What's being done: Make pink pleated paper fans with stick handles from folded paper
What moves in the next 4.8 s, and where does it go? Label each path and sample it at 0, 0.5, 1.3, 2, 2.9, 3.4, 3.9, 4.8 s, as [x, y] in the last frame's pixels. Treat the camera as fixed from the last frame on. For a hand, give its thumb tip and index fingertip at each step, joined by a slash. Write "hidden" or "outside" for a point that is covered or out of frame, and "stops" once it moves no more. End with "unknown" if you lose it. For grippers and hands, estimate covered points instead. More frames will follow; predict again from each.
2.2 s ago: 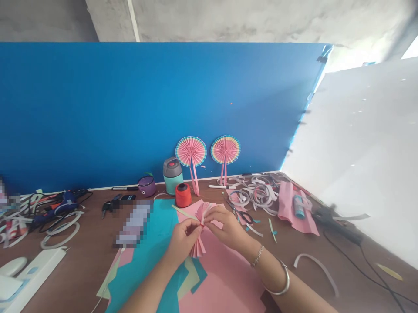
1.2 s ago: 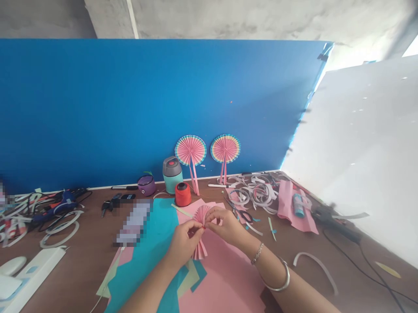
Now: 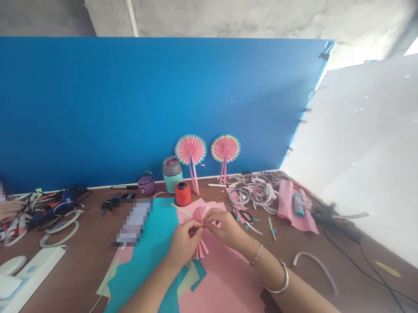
pink pleated paper fan with teal rim: [201, 228] [201, 227] [198, 224] [198, 225] [202, 227] [205, 221] stops
left hand: [203, 227]/[205, 231] [203, 228]/[206, 233] [200, 223]/[200, 225] [200, 219]/[196, 225] [199, 218]/[202, 220] [201, 217]/[204, 216] [205, 230]/[208, 216] [206, 226]/[208, 216]

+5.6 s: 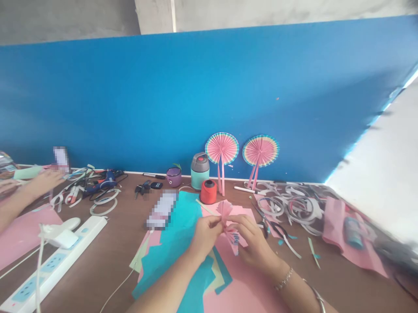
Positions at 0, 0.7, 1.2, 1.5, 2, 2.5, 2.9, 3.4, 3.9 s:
pink pleated paper fan with teal rim: [227, 223] [233, 223] [236, 224] [235, 223] [230, 215] [228, 212] stops
left hand: [228, 221]/[230, 230] [238, 229]/[239, 225] [233, 227]/[238, 222] [232, 226]/[237, 220] [224, 221]/[229, 216] [224, 221]/[227, 211] [223, 213]/[221, 207] [228, 219]/[230, 210] [228, 219]/[231, 216]
right hand: [241, 239]/[227, 232] [236, 233]/[227, 216] [239, 232]/[232, 221] [238, 233]/[233, 224] [240, 225]/[240, 216] [240, 223]/[239, 221] [238, 223]/[234, 220] [234, 226]/[227, 222] [233, 225]/[226, 224]

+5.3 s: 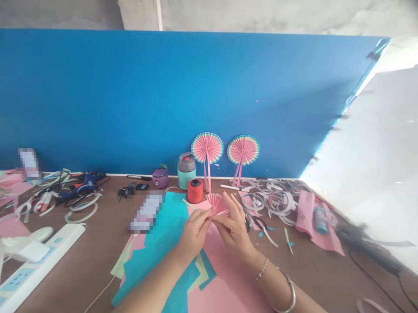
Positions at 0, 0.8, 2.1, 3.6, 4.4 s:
pink pleated paper fan with teal rim: [216, 209] [208, 206] [210, 206] [213, 208] [213, 213]
left hand: [210, 219]/[216, 209] [200, 212]/[204, 203] [200, 213]/[204, 205] [201, 214]/[206, 208] [205, 213]/[206, 205]
right hand: [219, 219]/[210, 217] [222, 220]/[219, 214] [222, 218]/[221, 218] [224, 217]/[226, 210] [228, 212]/[225, 213]

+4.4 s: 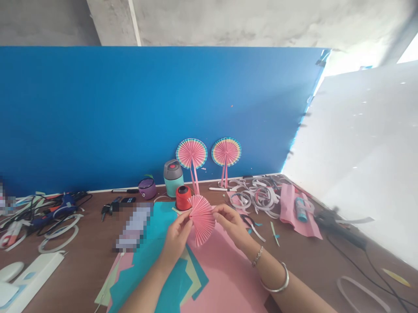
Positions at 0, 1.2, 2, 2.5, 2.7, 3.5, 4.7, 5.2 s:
pink pleated paper fan with teal rim: [201, 218] [199, 232] [185, 220] [199, 230] [199, 230] [198, 230] [189, 221] [196, 225]
left hand: [193, 219]/[195, 210] [200, 224]/[202, 219] [186, 213]/[183, 208] [200, 222]/[198, 216] [198, 221]/[197, 216] [201, 220]/[203, 217] [187, 213]/[188, 210] [193, 217]/[193, 218]
right hand: [215, 215]/[213, 216] [206, 229]/[204, 233] [220, 215]/[217, 217] [207, 226]/[205, 227] [206, 226]/[204, 229] [204, 227]/[201, 231] [219, 213]/[215, 212] [213, 220]/[208, 217]

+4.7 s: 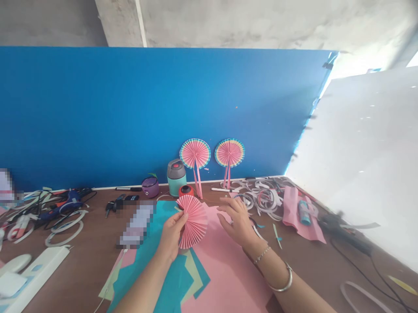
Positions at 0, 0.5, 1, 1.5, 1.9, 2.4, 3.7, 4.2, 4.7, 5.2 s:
pink pleated paper fan with teal rim: [191, 220] [199, 225] [200, 224] [203, 222] [210, 224] [214, 232] [214, 215] stops
left hand: [189, 213]/[191, 209] [195, 217]/[195, 218] [196, 217]/[195, 217] [203, 223]/[202, 216] [198, 221]/[197, 210] [194, 223]/[199, 217] [205, 231]/[207, 236] [207, 238]/[207, 240] [198, 231]/[199, 238] [197, 226]/[196, 232]
right hand: [221, 214]/[218, 212] [215, 220]/[210, 217] [213, 218]/[210, 212] [214, 218]/[211, 216] [214, 220]/[212, 216] [216, 226]/[211, 219] [223, 209]/[222, 204] [222, 208]/[223, 205] [225, 208]/[224, 205] [233, 200]/[225, 200]

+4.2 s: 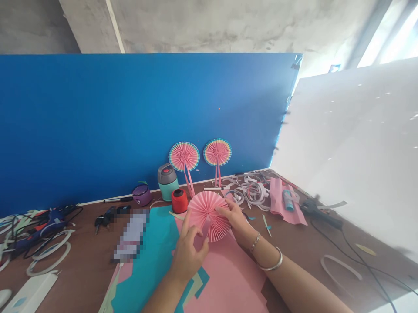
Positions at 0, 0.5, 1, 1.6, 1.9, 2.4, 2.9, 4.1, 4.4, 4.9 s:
pink pleated paper fan with teal rim: [208, 215] [209, 214] [211, 216] [204, 210] [205, 210] [205, 210] [208, 212] [207, 211] [204, 218] [201, 219]
left hand: [203, 238]/[203, 240] [194, 232]/[195, 239] [193, 228]/[192, 234] [192, 230]/[192, 226] [195, 224]/[194, 219] [193, 223]/[192, 221] [197, 232]/[193, 229] [204, 232]/[201, 223] [193, 221]/[194, 219] [200, 226]/[196, 216]
right hand: [215, 207]/[216, 203] [217, 207]/[216, 204] [224, 198]/[217, 199] [218, 207]/[215, 205] [218, 207]/[215, 206] [218, 206]/[215, 206] [221, 203]/[219, 200] [217, 208]/[214, 206] [214, 212]/[212, 211] [211, 216]/[208, 210]

